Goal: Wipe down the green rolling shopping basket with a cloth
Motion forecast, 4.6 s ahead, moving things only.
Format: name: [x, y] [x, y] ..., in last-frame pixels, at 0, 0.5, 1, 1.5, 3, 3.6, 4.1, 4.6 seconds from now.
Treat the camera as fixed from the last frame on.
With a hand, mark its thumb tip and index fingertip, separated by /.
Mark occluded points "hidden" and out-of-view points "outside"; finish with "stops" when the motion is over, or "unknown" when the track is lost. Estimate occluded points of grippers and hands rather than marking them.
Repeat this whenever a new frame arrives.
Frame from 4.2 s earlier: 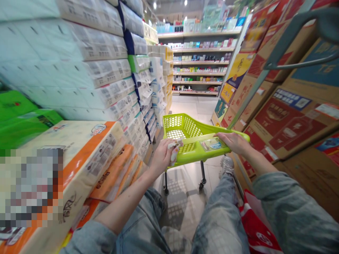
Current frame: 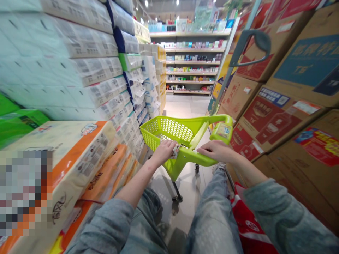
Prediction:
green rolling shopping basket: [180, 143] [178, 143] [179, 144] [180, 142] [180, 146] [178, 150] [178, 147] [175, 142]
crumpled patterned cloth: [175, 150] [166, 149] [168, 150] [197, 143] [208, 130] [209, 159] [203, 138] [204, 127]
left hand: [174, 151]/[178, 146] [166, 151]/[170, 147] [165, 151]/[172, 148] [195, 144]/[196, 147] [209, 137]/[211, 132] [207, 163]/[210, 153] [207, 147]/[204, 136] [205, 135]/[202, 130]
right hand: [197, 150]/[206, 158] [203, 152]/[215, 161] [205, 152]/[216, 159] [207, 144]/[208, 150] [215, 122]/[212, 128] [216, 121]/[213, 128] [213, 123]/[212, 128] [211, 123]/[209, 126]

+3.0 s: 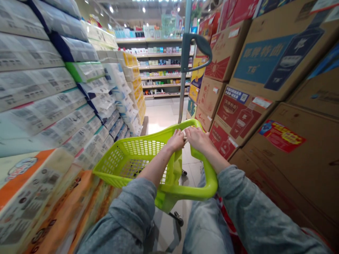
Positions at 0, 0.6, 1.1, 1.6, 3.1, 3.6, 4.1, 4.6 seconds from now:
green rolling shopping basket: [155, 162] [153, 167] [153, 163] [149, 158] [148, 155] [150, 158] stops
crumpled patterned cloth: [184, 137] [187, 170] [180, 146] [180, 134] hidden [176, 141] [172, 160] [170, 161]
left hand: [186, 144]/[188, 138] [185, 176]/[188, 163] [185, 156]/[181, 144] [182, 142]/[179, 138] unknown
right hand: [186, 129]/[186, 135] [186, 129]/[186, 135] [185, 131]/[186, 136] [183, 131]/[182, 133] [178, 130]/[181, 135] [180, 129]/[181, 135] [184, 128]/[185, 133] [184, 130]/[185, 134]

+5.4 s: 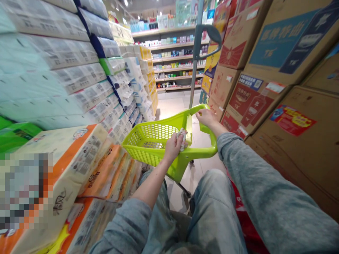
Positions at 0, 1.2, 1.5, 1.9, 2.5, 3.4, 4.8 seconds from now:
green rolling shopping basket: [167, 140] [173, 132] [174, 131] [174, 131] [173, 132] [171, 133] [175, 138]
crumpled patterned cloth: [182, 138] [170, 150] [168, 156] [169, 155] [169, 157] [168, 157] [171, 143]
left hand: [182, 136]/[180, 141] [179, 155]/[177, 153] [177, 161]/[176, 159] [177, 160]/[176, 159] [174, 162]/[174, 160] [174, 160]/[171, 156] [175, 154]/[175, 145]
right hand: [196, 114]/[197, 117] [186, 127]/[190, 129] [185, 127]/[189, 130] [185, 127]/[189, 129] [184, 128]/[190, 130] [177, 130]/[179, 134] [184, 142]/[188, 146]

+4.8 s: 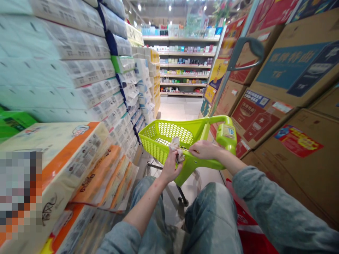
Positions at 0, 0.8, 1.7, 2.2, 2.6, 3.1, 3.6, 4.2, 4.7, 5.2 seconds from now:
crumpled patterned cloth: [176, 150] [187, 153] [159, 146] [164, 149] [189, 150] [161, 150] [169, 150] [170, 158] [186, 155] [187, 155]
left hand: [180, 162]/[181, 153] [187, 152]/[186, 150] [159, 147]/[158, 147] [166, 149]/[165, 149] [187, 151]/[189, 146] [160, 151]/[162, 145] [167, 152]/[172, 144] [170, 159]/[171, 151] [185, 152]/[189, 150] [186, 154]/[189, 151]
right hand: [191, 151]/[194, 155] [195, 150]/[198, 154] [201, 143]/[206, 148] [203, 143]/[208, 148] [204, 142]/[209, 146] [203, 143]/[207, 148] [186, 151]/[192, 154] [182, 150]/[190, 155] [196, 145]/[196, 146] [195, 146]/[197, 140]

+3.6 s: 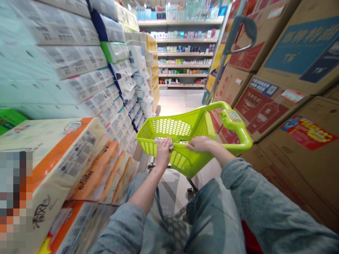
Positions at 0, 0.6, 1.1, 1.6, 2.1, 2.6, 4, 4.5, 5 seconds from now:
crumpled patterned cloth: [168, 145] [170, 153] [186, 150] [187, 150] [181, 148] [165, 145] [163, 146] [137, 147] [141, 145]
left hand: [166, 147]/[171, 138] [169, 155]/[171, 146] [185, 147]/[189, 145] [186, 149]/[189, 146] [180, 151]/[184, 142] [164, 150]/[168, 139] [160, 148]/[165, 140] [135, 146]/[135, 142] [144, 142]/[146, 142]
right hand: [186, 146]/[192, 148] [182, 145]/[190, 150] [197, 139]/[196, 140] [196, 140]/[198, 134] [190, 143]/[200, 147] [192, 143]/[199, 148] [185, 145]/[192, 149] stops

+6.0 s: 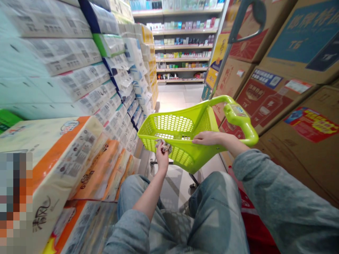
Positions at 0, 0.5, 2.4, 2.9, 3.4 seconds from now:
crumpled patterned cloth: [164, 147] [184, 156] [173, 153] [172, 152] [175, 153]
left hand: [166, 149]/[163, 142] [186, 157]/[184, 153] [177, 151]/[171, 146] [175, 151]/[171, 147] [178, 157]/[175, 148]
right hand: [191, 142]/[193, 145] [186, 141]/[191, 143] [182, 141]/[190, 144] [184, 143]/[185, 141] [183, 143]/[183, 141]

